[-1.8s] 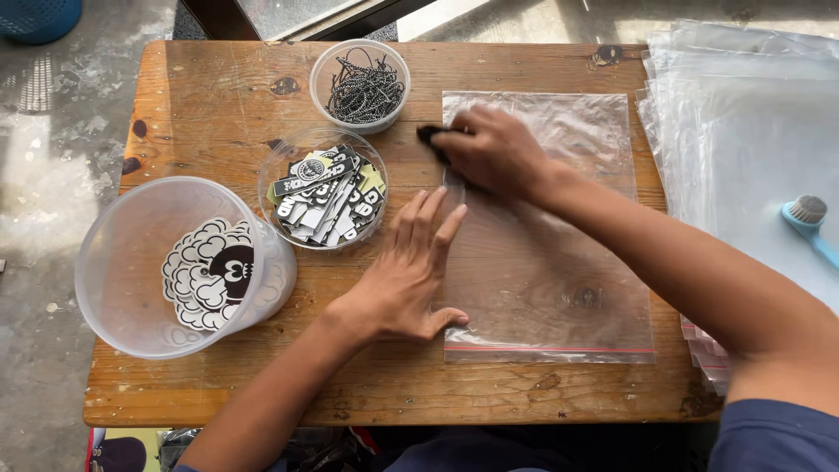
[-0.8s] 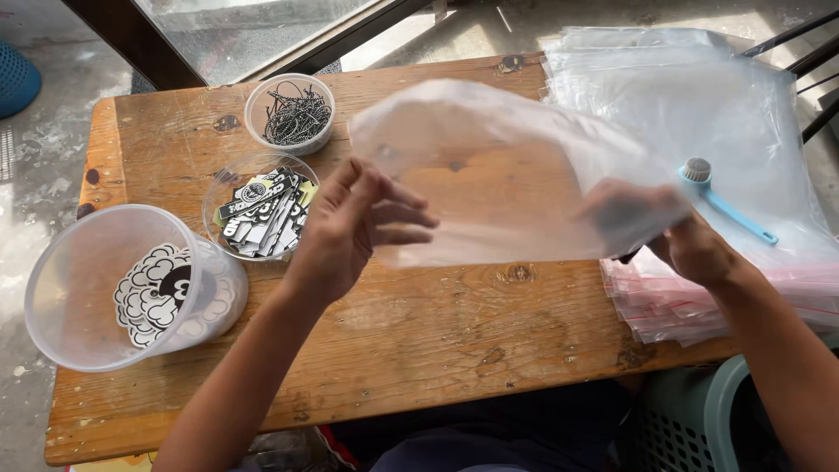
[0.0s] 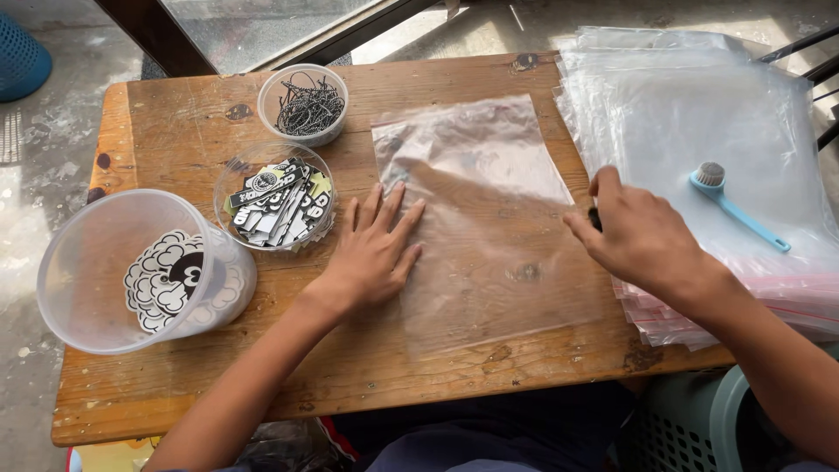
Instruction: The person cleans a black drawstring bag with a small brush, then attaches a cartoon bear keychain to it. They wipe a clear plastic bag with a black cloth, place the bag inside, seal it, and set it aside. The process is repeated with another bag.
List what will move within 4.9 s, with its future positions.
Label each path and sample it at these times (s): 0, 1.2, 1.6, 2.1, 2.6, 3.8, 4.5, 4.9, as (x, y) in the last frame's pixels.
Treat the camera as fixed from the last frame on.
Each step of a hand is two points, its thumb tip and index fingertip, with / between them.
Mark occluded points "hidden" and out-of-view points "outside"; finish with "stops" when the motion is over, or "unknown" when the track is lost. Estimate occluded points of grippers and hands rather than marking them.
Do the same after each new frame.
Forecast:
clear plastic zip bag: (485, 220) (468, 203) (470, 201) (469, 208) (472, 209) (466, 204) (471, 207) (471, 209)
black cloth: (595, 218) (410, 309) (382, 192) (400, 125) (453, 101) (463, 223) (555, 215) (502, 284)
left hand: (419, 249)/(423, 206) (386, 253)/(413, 192) (425, 316)/(385, 197) (432, 297)/(392, 191) (430, 302)/(411, 206) (430, 325)/(418, 218) (429, 333)/(420, 222) (428, 332)/(421, 222)
right hand: (569, 216)/(597, 199) (444, 312)/(411, 303) (404, 234)/(385, 226) (422, 139)/(405, 124) (465, 120)/(455, 105) (487, 249)/(476, 235) (575, 243)/(573, 217) (526, 307)/(517, 286)

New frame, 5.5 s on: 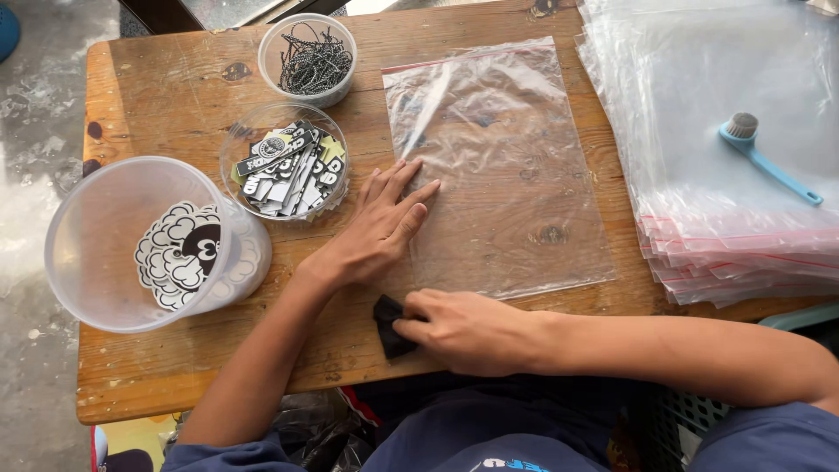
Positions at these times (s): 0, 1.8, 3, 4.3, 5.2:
clear plastic zip bag: (496, 168) (480, 187) (483, 174) (477, 143) (466, 130)
black cloth: (392, 326) (698, 26) (716, 59) stops
left hand: (423, 211)/(442, 184) (437, 245)/(450, 194) (417, 140)/(376, 84) (447, 245)/(448, 215) (643, 313)/(629, 280)
right hand: (431, 338)/(404, 328) outside/(720, 5) (584, 165)/(584, 174) (569, 217)/(556, 189) outside

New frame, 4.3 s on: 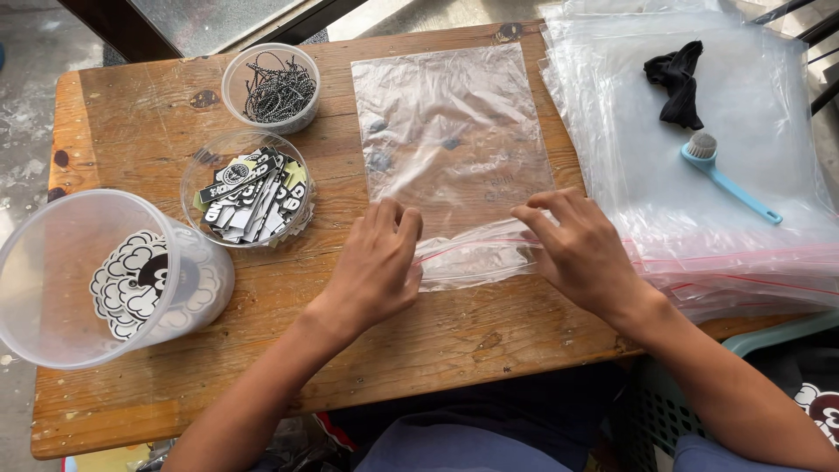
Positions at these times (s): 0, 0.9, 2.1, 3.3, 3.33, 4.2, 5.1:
clear plastic zip bag: (452, 164) (437, 153) (437, 127) (437, 127) (437, 127) (441, 150) (446, 151)
black pouch with skull tag: (810, 400) (810, 400) outside (491, 270) (495, 271) (580, 287) (584, 326)
left hand: (414, 269)/(412, 240) (599, 341)/(585, 307) outside (462, 220)/(453, 203) (464, 221)/(455, 201) (462, 279)/(454, 257) (473, 230)/(460, 239)
right hand: (534, 241)/(518, 214) outside outside (561, 284)/(568, 198) (558, 285)/(573, 178) (602, 285)/(598, 259) (628, 352)/(607, 306)

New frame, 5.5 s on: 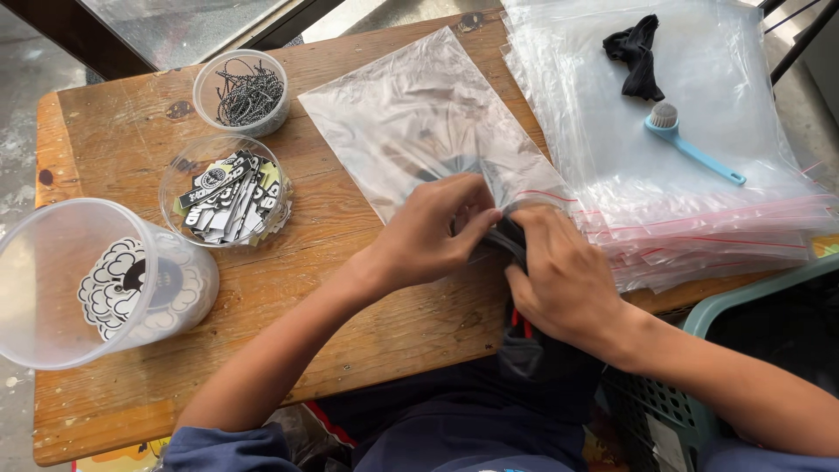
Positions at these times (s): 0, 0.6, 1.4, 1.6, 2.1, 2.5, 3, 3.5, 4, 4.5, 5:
clear plastic zip bag: (435, 142) (414, 140) (413, 138) (409, 133) (420, 151) (433, 156) (421, 168) (417, 180) (417, 180) (426, 179) (428, 163)
black pouch with skull tag: (514, 269) (459, 235) (444, 225) (437, 197) (429, 162) (432, 152) (427, 165) stops
rectangular black logo sticker: hidden hidden hidden hidden hidden hidden hidden hidden hidden (311, 167) (470, 292)
left hand: (493, 213)/(485, 215) (451, 273)/(424, 234) (438, 372)/(405, 229) (424, 323)/(400, 219) (388, 273)/(385, 241) (385, 275)/(370, 214) (370, 312)/(358, 247) (273, 273)/(235, 229) (273, 268)/(239, 229) (417, 302)/(413, 242) (419, 250)/(423, 244)
right hand: (516, 256)/(517, 221) (515, 209)/(536, 194) (516, 305)/(488, 186) (506, 276)/(494, 185) (515, 230)/(506, 229) (520, 242)/(521, 226) (502, 256)/(508, 233) (266, 174)/(259, 163) (230, 164)/(231, 159) (335, 145)/(318, 143) (524, 381)/(504, 273)

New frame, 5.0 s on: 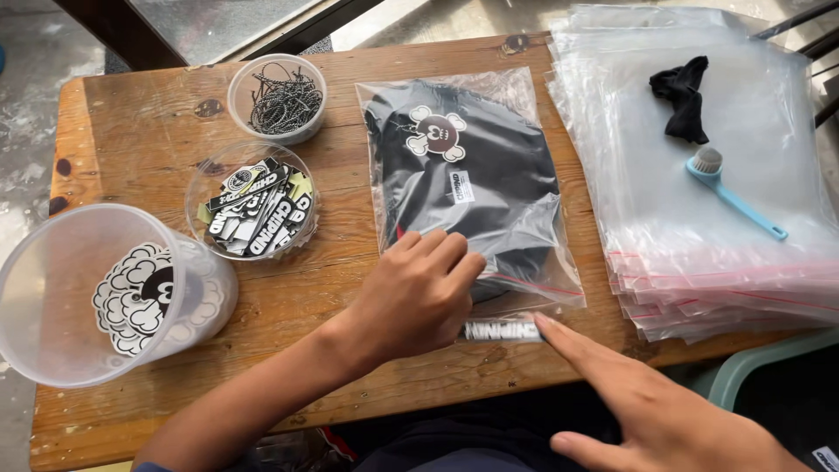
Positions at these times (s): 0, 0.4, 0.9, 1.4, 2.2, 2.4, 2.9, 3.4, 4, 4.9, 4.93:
rectangular black logo sticker: (502, 330) (450, 201) (449, 209) stops
left hand: (455, 286)/(461, 281) (469, 297)/(468, 297) (466, 327)/(468, 277) (447, 315)/(453, 283) stops
right hand: (555, 432)/(540, 316) (443, 332)/(465, 296) (536, 345)/(552, 339) (595, 285)/(597, 288) (600, 289)/(596, 300) (592, 286)/(588, 297) (588, 287)/(587, 296) (574, 293)/(572, 300) (561, 292)/(559, 300) (542, 295)/(547, 300) (540, 296)/(546, 300)

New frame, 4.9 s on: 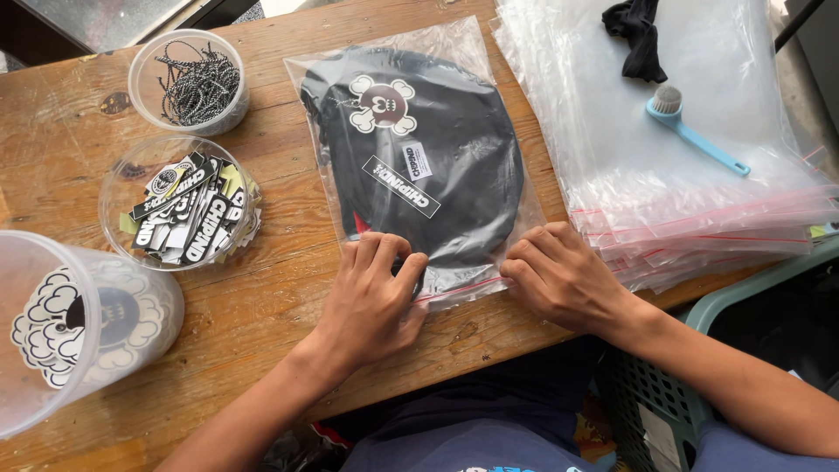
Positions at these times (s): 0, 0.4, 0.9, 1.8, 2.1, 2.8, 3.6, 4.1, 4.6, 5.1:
left hand: (418, 302)/(420, 267) (421, 298)/(418, 268) (425, 295)/(422, 268) (424, 298)/(418, 273) (425, 298)/(417, 273) (426, 292)/(417, 271) (422, 292)/(417, 274) (406, 296)/(416, 272) (400, 295)/(415, 274) (394, 301)/(415, 273)
right hand: (503, 268)/(511, 272) (493, 272)/(496, 275) (486, 275)/(488, 279) (474, 279)/(482, 283) (473, 280)/(478, 283) (457, 280)/(471, 287) (442, 288)/(458, 296) (432, 290)/(451, 296) (430, 292)/(449, 301) (421, 296)/(441, 305)

